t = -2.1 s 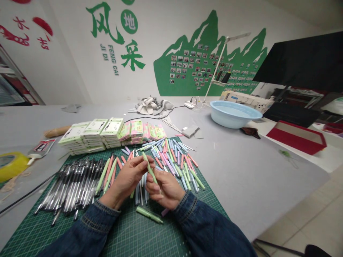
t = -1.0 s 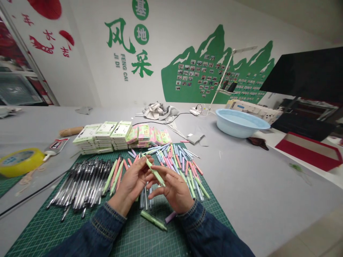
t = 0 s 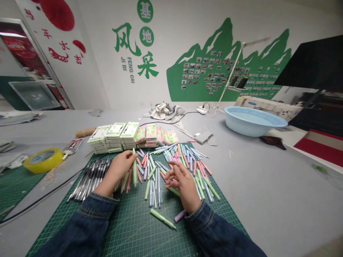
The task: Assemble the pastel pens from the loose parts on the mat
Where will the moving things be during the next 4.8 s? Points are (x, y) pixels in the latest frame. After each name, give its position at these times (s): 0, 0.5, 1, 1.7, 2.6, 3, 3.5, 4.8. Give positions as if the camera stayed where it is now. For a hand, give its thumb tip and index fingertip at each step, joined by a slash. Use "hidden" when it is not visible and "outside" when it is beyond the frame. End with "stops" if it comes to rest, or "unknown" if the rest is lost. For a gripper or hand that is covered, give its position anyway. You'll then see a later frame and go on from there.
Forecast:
green pastel pen: (135, 168) (132, 170) (129, 172) hidden hidden hidden hidden hidden
green pen barrel: (174, 191) (174, 191) (175, 191) (180, 170) (198, 164) (201, 163) (205, 163) (214, 163)
pile of pastel pen parts: (176, 164) (176, 164) (176, 164) (176, 164) (176, 164) (176, 164) (187, 165) (189, 169)
left hand: (140, 156)/(138, 159) (131, 162)/(129, 161) (160, 186)/(161, 186) (157, 168)/(157, 170) (171, 167)/(173, 168) (172, 165)/(175, 167) (174, 175)/(183, 175) (179, 196)/(188, 189)
right hand: (175, 166)/(170, 164) (176, 167)/(175, 166) (172, 187)/(171, 184) (182, 166)/(182, 165) (196, 159)/(196, 157) (199, 158)/(199, 156) (204, 158)/(204, 156) (213, 158)/(213, 157)

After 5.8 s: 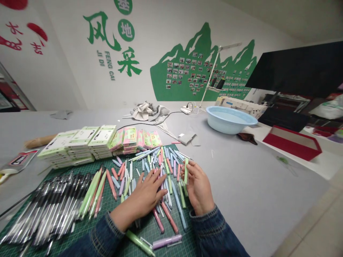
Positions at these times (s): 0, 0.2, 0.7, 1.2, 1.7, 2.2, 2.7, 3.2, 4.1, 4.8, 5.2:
green pen barrel: (186, 173) (186, 172) (184, 172) (180, 174) (177, 175) (168, 176) (167, 178) (163, 177) (164, 178) (163, 176) (159, 182)
green pen barrel with clip: (140, 243) (140, 243) (140, 243) (140, 243) (142, 245) (145, 248) (148, 237) (146, 233) (142, 224) stops
purple pen barrel: (167, 241) (167, 241) (167, 241) (167, 241) (167, 241) (167, 241) (169, 244) (170, 232) stops
pile of pastel pen parts: (160, 180) (160, 179) (160, 179) (157, 179) (152, 175) (148, 181) (151, 184) (150, 185) (164, 177) stops
left hand: (167, 190)/(168, 176) (157, 168)/(157, 158) (157, 174)/(156, 163) (168, 189)/(163, 173) (177, 201)/(172, 180) (149, 222)/(157, 197) (149, 246)/(163, 216) (150, 215)/(157, 190) (136, 171)/(138, 173) (134, 171)/(135, 170) (132, 160)/(135, 160)
right hand: (185, 164)/(187, 162) (186, 165)/(186, 163) (184, 165)/(183, 163) (179, 166)/(180, 163) (175, 168)/(178, 165) (170, 171)/(172, 170) (168, 174)/(169, 170) (165, 177)/(162, 166) (166, 175)/(167, 168) (164, 178)/(163, 170) (159, 184)/(155, 175)

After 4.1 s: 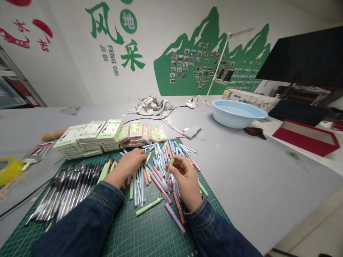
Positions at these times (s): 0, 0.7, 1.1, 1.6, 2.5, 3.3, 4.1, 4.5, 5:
green pen barrel: (169, 169) (169, 167) (164, 172) (161, 175) (169, 169) (169, 168) (163, 178) (161, 182) (163, 179)
left hand: (142, 163)/(144, 165) (141, 162)/(141, 161) (139, 151)/(141, 151) (149, 151)/(149, 154) (148, 148)/(148, 150) (149, 150)/(150, 151) (154, 150)/(153, 147) (156, 152)/(156, 149) (161, 162)/(161, 149)
right hand: (171, 166)/(172, 159) (169, 169)/(168, 162) (165, 174)/(161, 166) (162, 178)/(157, 170) (168, 168)/(167, 161) (168, 169)/(167, 161) (162, 175)/(162, 166) (159, 178)/(159, 169) (162, 176)/(161, 168)

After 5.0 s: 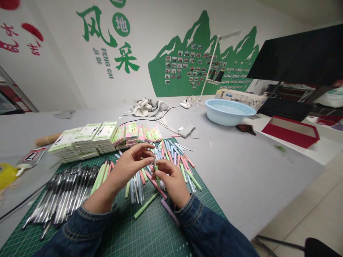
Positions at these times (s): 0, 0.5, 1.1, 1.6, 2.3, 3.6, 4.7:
green pen barrel: (157, 175) (162, 169) (159, 174) (159, 174) (158, 177) (156, 184) (154, 187)
green pen grip section: hidden (141, 160) (148, 144) (150, 149) (151, 158) (148, 163) (146, 165)
left hand: (155, 159)/(155, 147) (142, 156)/(139, 158) (147, 140)/(147, 141) (152, 149)/(152, 149) (153, 158)/(154, 155) (150, 162)/(153, 159) (148, 163)/(151, 163)
right hand: (156, 172)/(155, 165) (162, 166)/(161, 159) (157, 171)/(156, 164) (157, 172)/(155, 164) (155, 172)/(158, 165) (152, 171)/(147, 174) (150, 172)/(145, 179)

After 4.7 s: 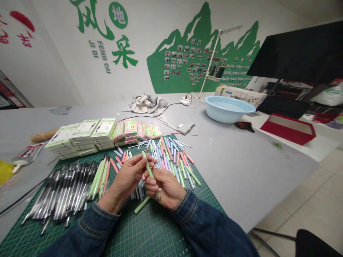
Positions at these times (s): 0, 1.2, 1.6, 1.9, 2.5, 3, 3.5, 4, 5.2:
green pen barrel: (154, 183) (144, 179) (93, 181) (90, 189) hidden hidden hidden hidden hidden
green pen barrel with clip: (143, 204) (143, 204) (143, 204) (143, 204) (143, 204) (143, 205) (146, 172) (143, 176) (163, 162)
green pen grip section: (146, 161) (136, 165) (98, 158) (94, 167) hidden hidden hidden hidden hidden
green pen grip section: (127, 184) (127, 184) (127, 184) (127, 184) (127, 184) (133, 176) (134, 171) (134, 163) (134, 164)
left hand: (148, 160)/(151, 159) (135, 156)/(138, 154) (106, 158)/(103, 160) (100, 166)/(95, 168) (125, 184)/(123, 182) (138, 180)/(133, 177) (139, 175)/(142, 169) (140, 164)/(143, 165) (129, 162)/(130, 163)
right hand: (150, 168)/(145, 175) (141, 188)/(137, 179) (155, 164)/(154, 162) (156, 167)/(154, 166) (158, 166)/(154, 165) (152, 198)/(147, 195) (148, 179)/(149, 177) (146, 180)/(140, 180) (160, 162)/(161, 159)

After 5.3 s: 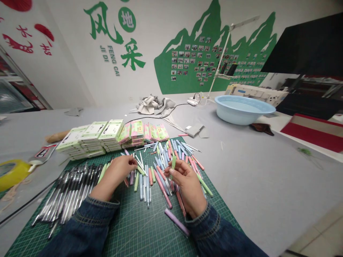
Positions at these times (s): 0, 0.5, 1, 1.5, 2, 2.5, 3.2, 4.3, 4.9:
green pen barrel with clip: (173, 168) (172, 167) (170, 169) (161, 178) (160, 178) (160, 177) (167, 172) (163, 176) (163, 177)
green pen grip section: (140, 170) (135, 184) stops
white pen refill: hidden (140, 161) (142, 166) (147, 156) (157, 165) (157, 166) hidden hidden hidden
left hand: (136, 166)/(136, 167) (143, 163)/(139, 166) (145, 161)/(140, 168) (145, 150)/(145, 151) (157, 168)/(158, 167) (148, 155)/(152, 153) (143, 150)/(143, 150) (152, 152)/(151, 148) (153, 153)/(152, 150)
right hand: (170, 169)/(170, 164) (169, 169)/(170, 164) (166, 172)/(166, 167) (158, 184)/(156, 173) (157, 181)/(155, 176) (158, 180)/(156, 169) (164, 174)/(164, 165) (159, 178)/(160, 168) (159, 180)/(158, 168)

